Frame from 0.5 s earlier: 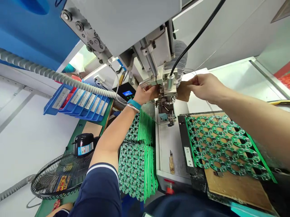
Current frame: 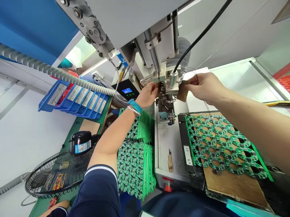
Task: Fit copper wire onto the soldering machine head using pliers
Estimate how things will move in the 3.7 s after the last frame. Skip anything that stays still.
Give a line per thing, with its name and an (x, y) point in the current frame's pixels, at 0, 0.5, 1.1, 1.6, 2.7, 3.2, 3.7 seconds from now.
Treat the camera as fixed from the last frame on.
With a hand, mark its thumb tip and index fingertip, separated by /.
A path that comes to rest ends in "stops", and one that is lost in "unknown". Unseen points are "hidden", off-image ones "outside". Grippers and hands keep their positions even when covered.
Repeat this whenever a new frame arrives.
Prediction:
brown cardboard strip: (179, 92) (181, 91) (175, 88) (191, 80) (235, 88) stops
grey flexible exhaust hose: (182, 54) (182, 54) (182, 54) (182, 54) (182, 54) (182, 54) (191, 63)
thin wire piece: (204, 99) (205, 99) hidden hidden hidden outside hidden
left hand: (159, 89)/(157, 90) (159, 88)/(157, 89) (154, 90)/(156, 85) unknown
right hand: (184, 88)/(186, 87) (185, 88)/(187, 86) (187, 87)/(188, 83) (209, 80)/(206, 76) (248, 58)/(245, 71) (222, 77)/(216, 67) (216, 76)/(215, 79)

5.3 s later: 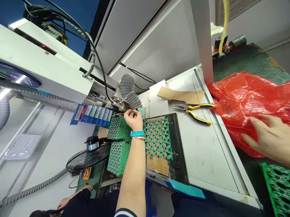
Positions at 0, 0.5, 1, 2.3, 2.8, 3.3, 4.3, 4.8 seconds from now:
yellow-handled pliers: (189, 110) (189, 110) (189, 110) (197, 101) (170, 103) (147, 105) hidden hidden
left hand: (137, 110)/(131, 110) (138, 111)/(135, 111) (138, 111)/(135, 111) (136, 112)/(136, 111) (139, 112)/(138, 115) (139, 111)/(138, 115) (136, 111)/(138, 109) (138, 111)/(139, 112)

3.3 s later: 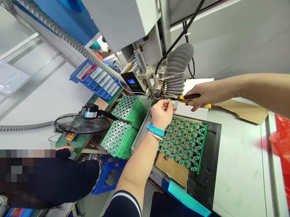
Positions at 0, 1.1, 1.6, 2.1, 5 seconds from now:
left hand: (175, 101)/(172, 105) (170, 99)/(173, 98) (172, 99)/(175, 102) (172, 99)/(173, 102) (180, 98)/(180, 102)

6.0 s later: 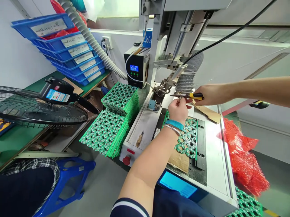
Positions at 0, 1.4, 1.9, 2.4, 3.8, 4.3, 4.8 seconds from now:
yellow-handled pliers: (190, 96) (184, 101) (195, 101) (208, 102) (183, 104) (185, 103) (186, 104)
frayed tan wire strip: hidden hidden hidden (169, 102) (179, 117) stops
left hand: (183, 98)/(187, 101) (177, 99)/(179, 102) (177, 103)/(176, 104) (167, 104)/(171, 106) (176, 116)/(184, 116) (177, 114)/(183, 115) (181, 104)/(181, 105)
right hand: (195, 103)/(200, 101) (185, 109)/(184, 111) unknown

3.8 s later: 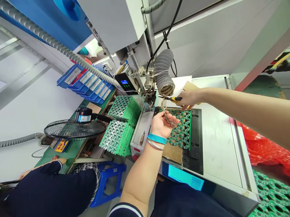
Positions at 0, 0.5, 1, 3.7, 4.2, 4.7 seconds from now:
yellow-handled pliers: (173, 99) (174, 97) (176, 98) hidden (179, 99) (186, 101)
frayed tan wire strip: (164, 113) (167, 113) (173, 111) (159, 104) (161, 100) (167, 101)
left hand: (164, 112)/(166, 112) (164, 110)/(169, 110) (170, 100)/(169, 101) (169, 101)/(173, 101) (162, 100)/(172, 99) (164, 103)/(168, 98)
right hand: (174, 106)/(176, 105) (173, 104)/(181, 106) (179, 101)/(185, 102) unknown

